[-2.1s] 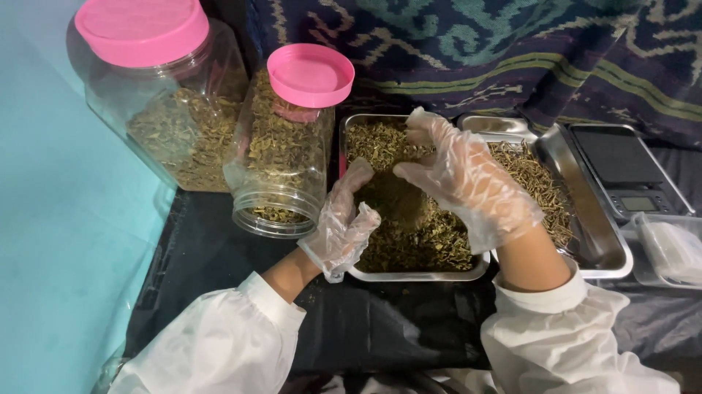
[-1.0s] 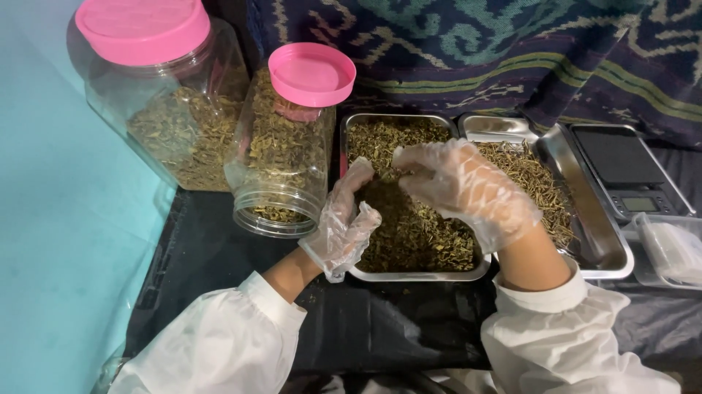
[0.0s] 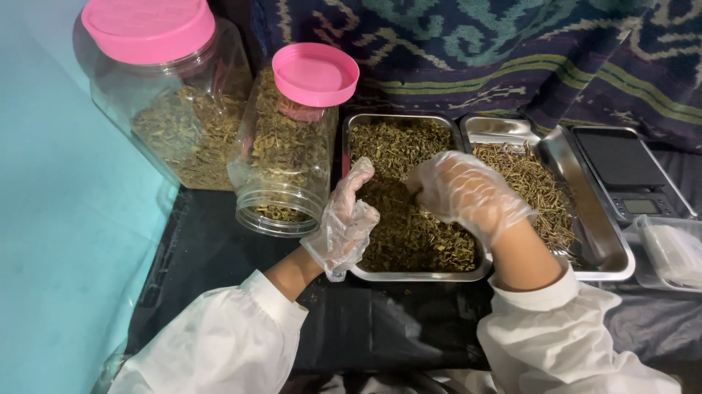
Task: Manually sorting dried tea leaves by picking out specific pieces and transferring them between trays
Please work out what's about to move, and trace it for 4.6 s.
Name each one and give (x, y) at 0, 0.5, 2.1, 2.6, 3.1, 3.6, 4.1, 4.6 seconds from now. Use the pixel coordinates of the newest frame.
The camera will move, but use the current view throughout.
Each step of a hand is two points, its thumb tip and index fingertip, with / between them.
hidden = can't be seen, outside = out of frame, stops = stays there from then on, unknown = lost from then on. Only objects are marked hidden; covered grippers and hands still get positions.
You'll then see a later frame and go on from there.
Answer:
right hand: (418, 191)/(418, 187) (411, 191)/(413, 190) (530, 158)/(551, 173) (476, 175)/(463, 180) (436, 175)/(425, 174) (413, 184)/(400, 180) (425, 173)/(412, 170) (505, 158)/(516, 155)

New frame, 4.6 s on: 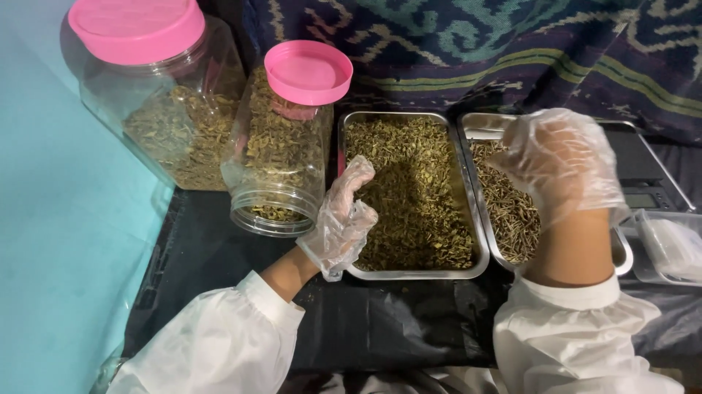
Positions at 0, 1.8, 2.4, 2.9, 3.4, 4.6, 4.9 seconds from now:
right hand: (500, 154)/(510, 151) (506, 150)/(490, 132) (383, 223)/(372, 217) (414, 185)/(393, 165) (396, 206)/(377, 182) (424, 191)/(407, 171) (417, 171)/(405, 147)

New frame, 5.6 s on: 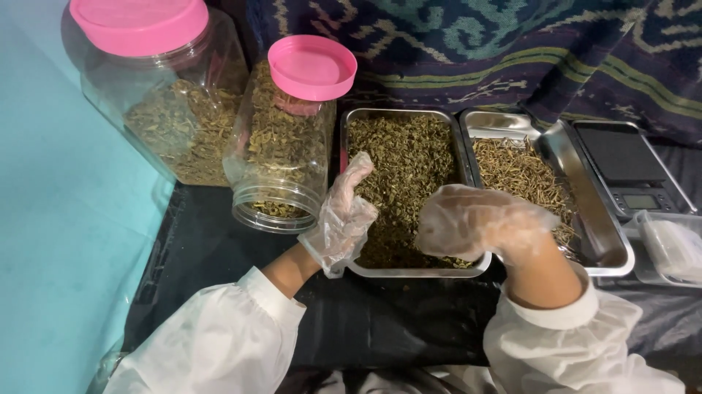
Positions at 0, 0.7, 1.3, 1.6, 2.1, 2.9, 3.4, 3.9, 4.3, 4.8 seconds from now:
left hand: (380, 220)/(369, 167) (377, 213)/(367, 165) (377, 213)/(366, 165) (378, 212)/(365, 164) (378, 214)/(367, 165) (385, 197)/(364, 158) (384, 222)/(366, 163) (380, 216)/(368, 165) (377, 212)/(365, 162) (383, 216)/(369, 166)
right hand: (431, 226)/(412, 226) (433, 222)/(422, 219) (418, 191)/(412, 186) (418, 173)/(413, 150) (446, 207)/(418, 207) (422, 146)/(411, 129) (417, 176)/(403, 174) (412, 175)/(408, 175) (433, 167)/(419, 166) (427, 184)/(429, 190)

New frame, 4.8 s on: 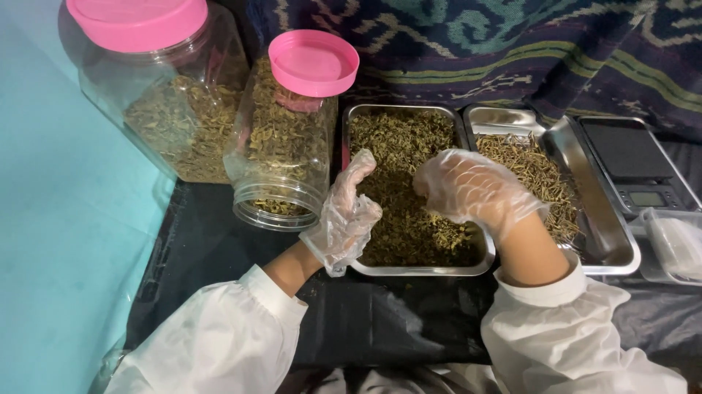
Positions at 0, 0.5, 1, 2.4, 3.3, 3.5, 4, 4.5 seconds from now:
left hand: (384, 215)/(370, 164) (384, 216)/(372, 166) (380, 207)/(373, 164) (384, 201)/(369, 158) (389, 201)/(369, 162) (386, 218)/(371, 164) (382, 209)/(372, 168) (382, 212)/(372, 166)
right hand: (429, 182)/(430, 187) (435, 182)/(439, 189) (538, 133)/(546, 139) (415, 162)/(405, 159) (423, 161)/(409, 148) (433, 159)/(413, 146) (417, 180)/(411, 183) (438, 167)/(421, 161)

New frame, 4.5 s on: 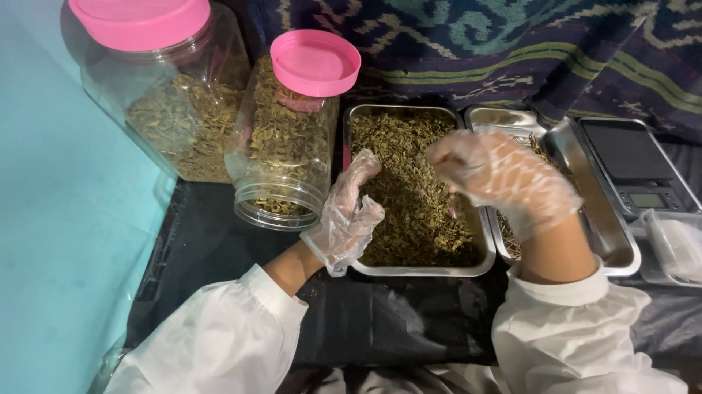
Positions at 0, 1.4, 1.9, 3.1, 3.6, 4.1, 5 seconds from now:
right hand: (439, 167)/(423, 161) (444, 182)/(427, 173) (458, 181)/(450, 176) (441, 168)/(430, 163) (437, 181)/(438, 178) (439, 163)/(434, 162) (525, 139)/(489, 119)

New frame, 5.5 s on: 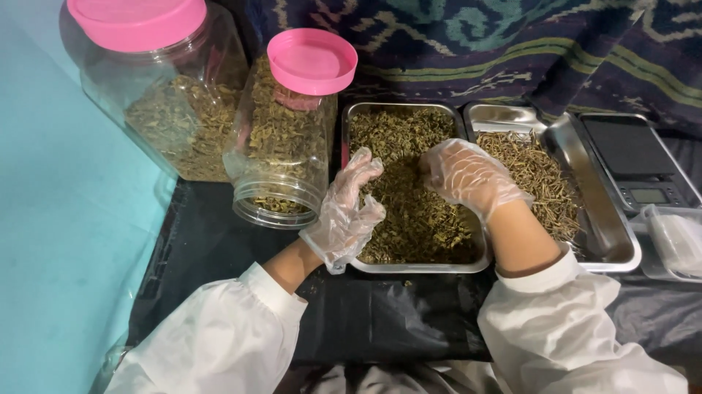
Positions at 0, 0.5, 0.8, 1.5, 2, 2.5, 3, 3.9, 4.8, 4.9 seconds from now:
right hand: (438, 174)/(435, 175) (437, 174)/(432, 176) (442, 192)/(430, 181) (440, 186)/(436, 183) (446, 185)/(434, 185) (433, 187)/(431, 191) (494, 168)/(486, 170) (401, 201)/(394, 196) (400, 200)/(394, 187) (408, 194)/(400, 178)

